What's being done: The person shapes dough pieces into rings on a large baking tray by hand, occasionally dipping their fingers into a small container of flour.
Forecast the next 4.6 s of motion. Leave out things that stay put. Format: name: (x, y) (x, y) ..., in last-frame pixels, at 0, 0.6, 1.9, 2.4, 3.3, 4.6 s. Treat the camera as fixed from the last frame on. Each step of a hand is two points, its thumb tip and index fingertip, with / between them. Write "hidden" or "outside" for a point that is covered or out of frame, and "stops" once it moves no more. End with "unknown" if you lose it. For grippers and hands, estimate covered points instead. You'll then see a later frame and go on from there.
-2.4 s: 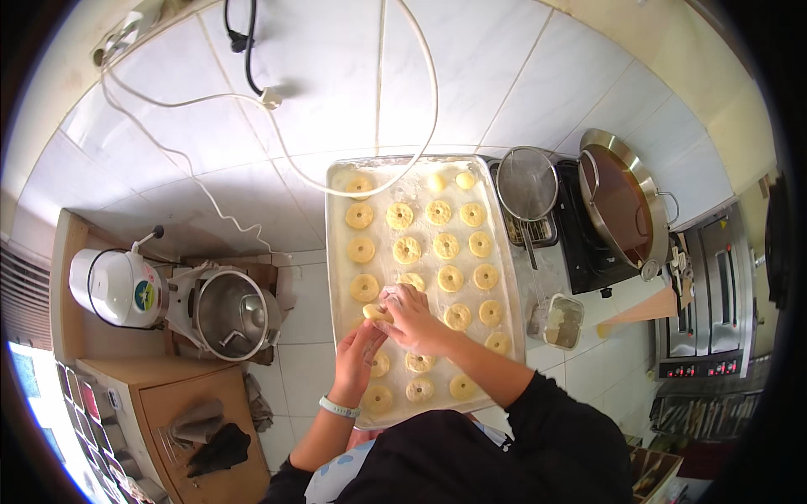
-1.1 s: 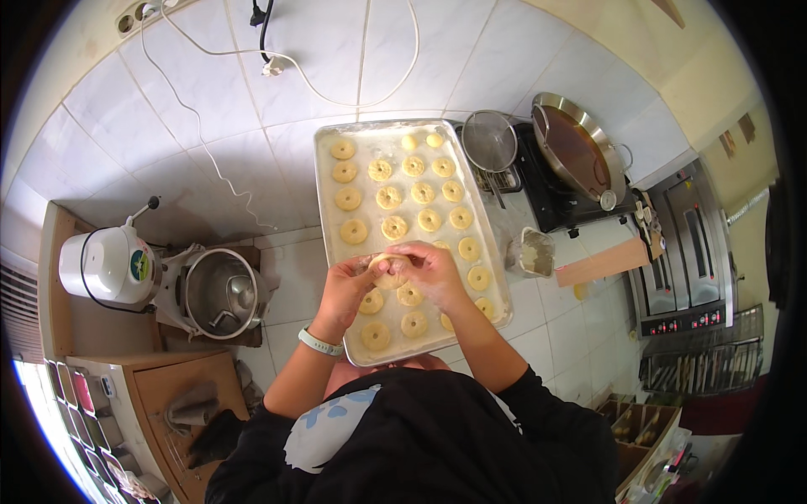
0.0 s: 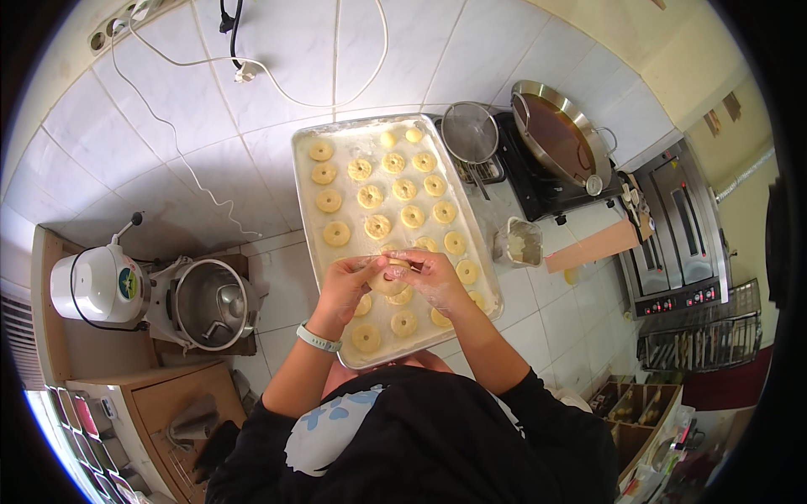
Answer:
pale yellow dough piece: (390, 276) (385, 280) (391, 281) (388, 276) (374, 149) (353, 145)
left hand: (380, 259)/(386, 261) (379, 263)/(385, 269) (389, 263)/(391, 266) (384, 256)/(388, 260) (298, 250)/(314, 245) (398, 197)/(418, 206)
right hand: (395, 268)/(390, 255) (396, 278)/(389, 263) (394, 280)/(379, 260) (393, 267)/(385, 242) (370, 140)/(369, 138) (488, 203)/(489, 193)

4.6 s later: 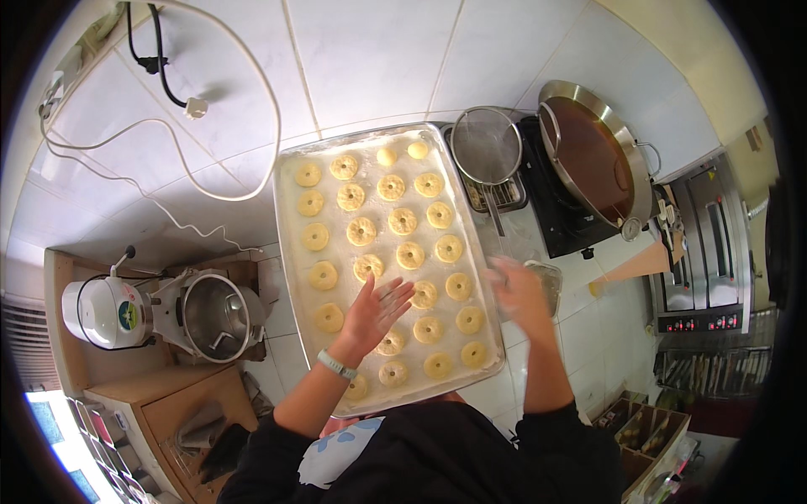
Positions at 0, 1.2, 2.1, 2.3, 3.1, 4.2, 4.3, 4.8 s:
pale yellow dough piece: (387, 155) (386, 155) (366, 244) (345, 312) (327, 374) (317, 416) (315, 418) (322, 413)
left hand: (367, 276)/(397, 281) (297, 320)/(319, 305) (320, 300)/(340, 295) (326, 325)/(343, 329) (296, 427)/(301, 412) (284, 443)/(296, 435) (284, 441)/(295, 434) (293, 426)/(303, 421)
right hand: (486, 284)/(491, 266) (396, 150)/(387, 143) (350, 249)/(358, 238) (341, 336)/(345, 317) (317, 431)/(317, 410) (302, 455)/(299, 436) (299, 456)/(297, 435) (312, 437)/(311, 419)

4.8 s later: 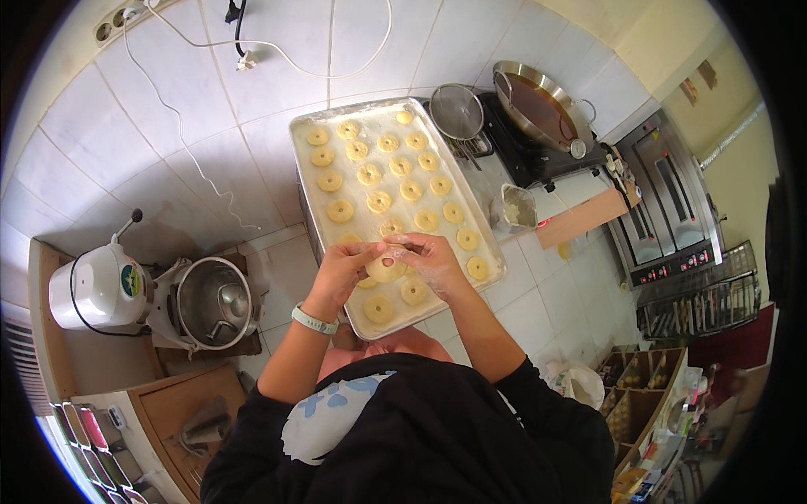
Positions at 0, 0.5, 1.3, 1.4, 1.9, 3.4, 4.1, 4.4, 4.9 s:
pale yellow dough piece: (386, 263) (409, 243) (412, 218) (410, 208) (379, 122) stops
left hand: (377, 243)/(380, 248) (407, 214)/(409, 222) (417, 178)/(418, 189) (406, 166)/(405, 173) (323, 230)/(326, 234) (380, 110)/(409, 115) (360, 165)/(376, 162) unknown
right hand: (394, 253)/(390, 238) (420, 225)/(413, 215) (426, 194)/(415, 193) (422, 183)/(413, 183) (386, 108)/(383, 106) (415, 109)/(419, 96) (413, 99)/(411, 94) (418, 99)/(411, 95) (413, 104)/(410, 96)

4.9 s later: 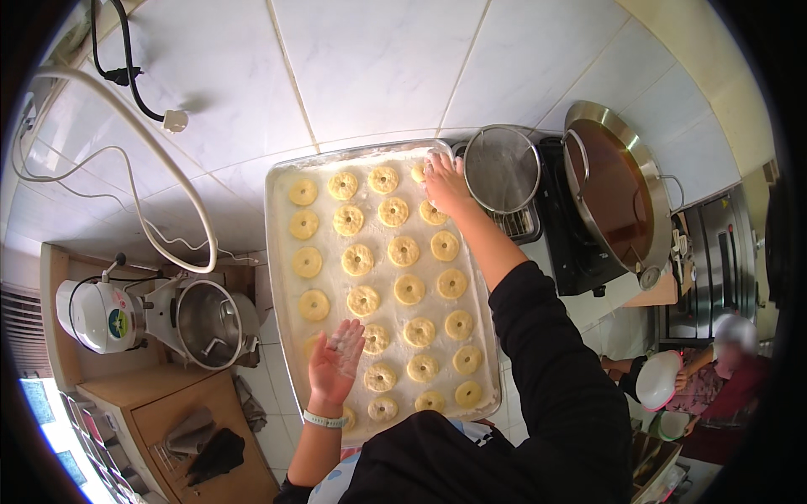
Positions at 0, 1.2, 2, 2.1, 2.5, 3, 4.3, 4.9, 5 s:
pale yellow dough piece: (421, 173) (339, 373) (328, 393) (330, 397) (332, 394) (337, 396) (347, 396) (368, 364) (365, 370)
left hand: (319, 334)/(345, 322) (311, 436)/(321, 422) (286, 443)/(296, 429) (287, 443)/(297, 430) (287, 441)/(300, 433) (293, 441)/(308, 434) (316, 438)/(326, 428) (292, 413)/(319, 380) (310, 421)/(332, 385)
right hand: (425, 184)/(425, 168) (324, 432)/(326, 409) (308, 458)/(305, 442) (308, 458)/(305, 441) (311, 455)/(306, 435) (311, 454)/(306, 434) (329, 449)/(324, 425) (352, 410)/(346, 389) (351, 409)/(344, 389)

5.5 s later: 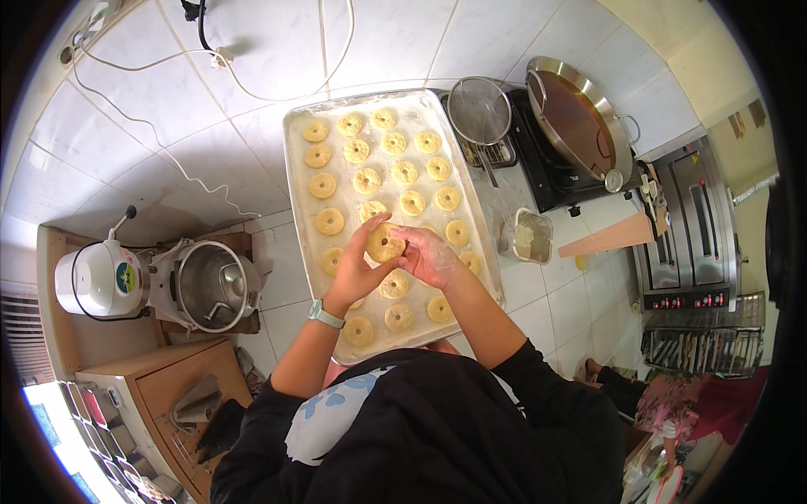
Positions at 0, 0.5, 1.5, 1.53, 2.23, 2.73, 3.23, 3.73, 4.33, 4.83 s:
large metal baking tray: (390, 222) (390, 222) (378, 230) (375, 232) (363, 242) (355, 245) (425, 292) (527, 286) (556, 291) (559, 290)
pale yellow dough piece: (349, 123) (349, 123) (355, 127) (356, 129) (372, 142) (376, 160) (498, 245) (575, 308) (574, 350) (566, 350)
pale yellow dough piece: (385, 118) (385, 118) (390, 127) (391, 130) (405, 150) (407, 177) (497, 280) (557, 334) (553, 364) (546, 361)
pale yellow dough piece: (385, 242) (430, 115) (435, 127) (435, 132) (457, 156) (457, 189) (555, 339) (592, 372) (592, 376) (591, 367)
left hand: (407, 267)/(387, 214) (313, 248)/(299, 240) (306, 316)/(304, 328) (297, 319)/(298, 330) (332, 356)/(343, 347) (297, 351)/(306, 345) unknown
right hand: (403, 230)/(391, 228) (430, 114)/(427, 113) (502, 301)/(504, 301) (498, 309)/(501, 310) (451, 132)/(454, 121) (447, 146)/(448, 152) (577, 310)/(570, 310) (607, 361)/(603, 361) (602, 379)/(597, 381) (598, 373)/(593, 375)

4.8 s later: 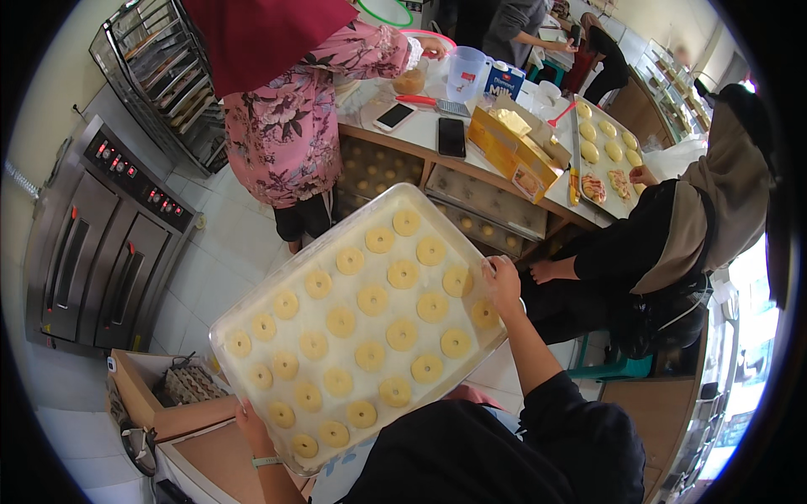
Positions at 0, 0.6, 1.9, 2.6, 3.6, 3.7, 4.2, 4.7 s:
large metal baking tray: (354, 328) (354, 328) (346, 307) (356, 301) (357, 257) (359, 254) (371, 237) (390, 199)
pale yellow dough piece: (430, 249) (425, 250) (400, 225) (391, 218) (384, 179) (383, 178) hidden hidden
pale yellow dough piece: (458, 281) (453, 280) (429, 248) (422, 232) (410, 189) (408, 187) hidden hidden
pale yellow dough piece: (484, 314) (479, 311) (459, 271) (455, 248) (434, 201) hidden hidden hidden
left hand: (244, 400)/(253, 399) (245, 402)/(254, 413) (253, 400)/(261, 410) (290, 412)/(300, 421) (305, 350)/(314, 357) (310, 349)/(319, 354) (334, 299)/(340, 303) (381, 231)/(381, 230)
right hand: (485, 262)/(487, 262) (479, 261)/(482, 259) (450, 227)/(452, 227) (437, 213)/(440, 211) (425, 180)/(430, 175) (422, 182)/(427, 177) (449, 257)/(446, 255) (480, 265)/(477, 260)

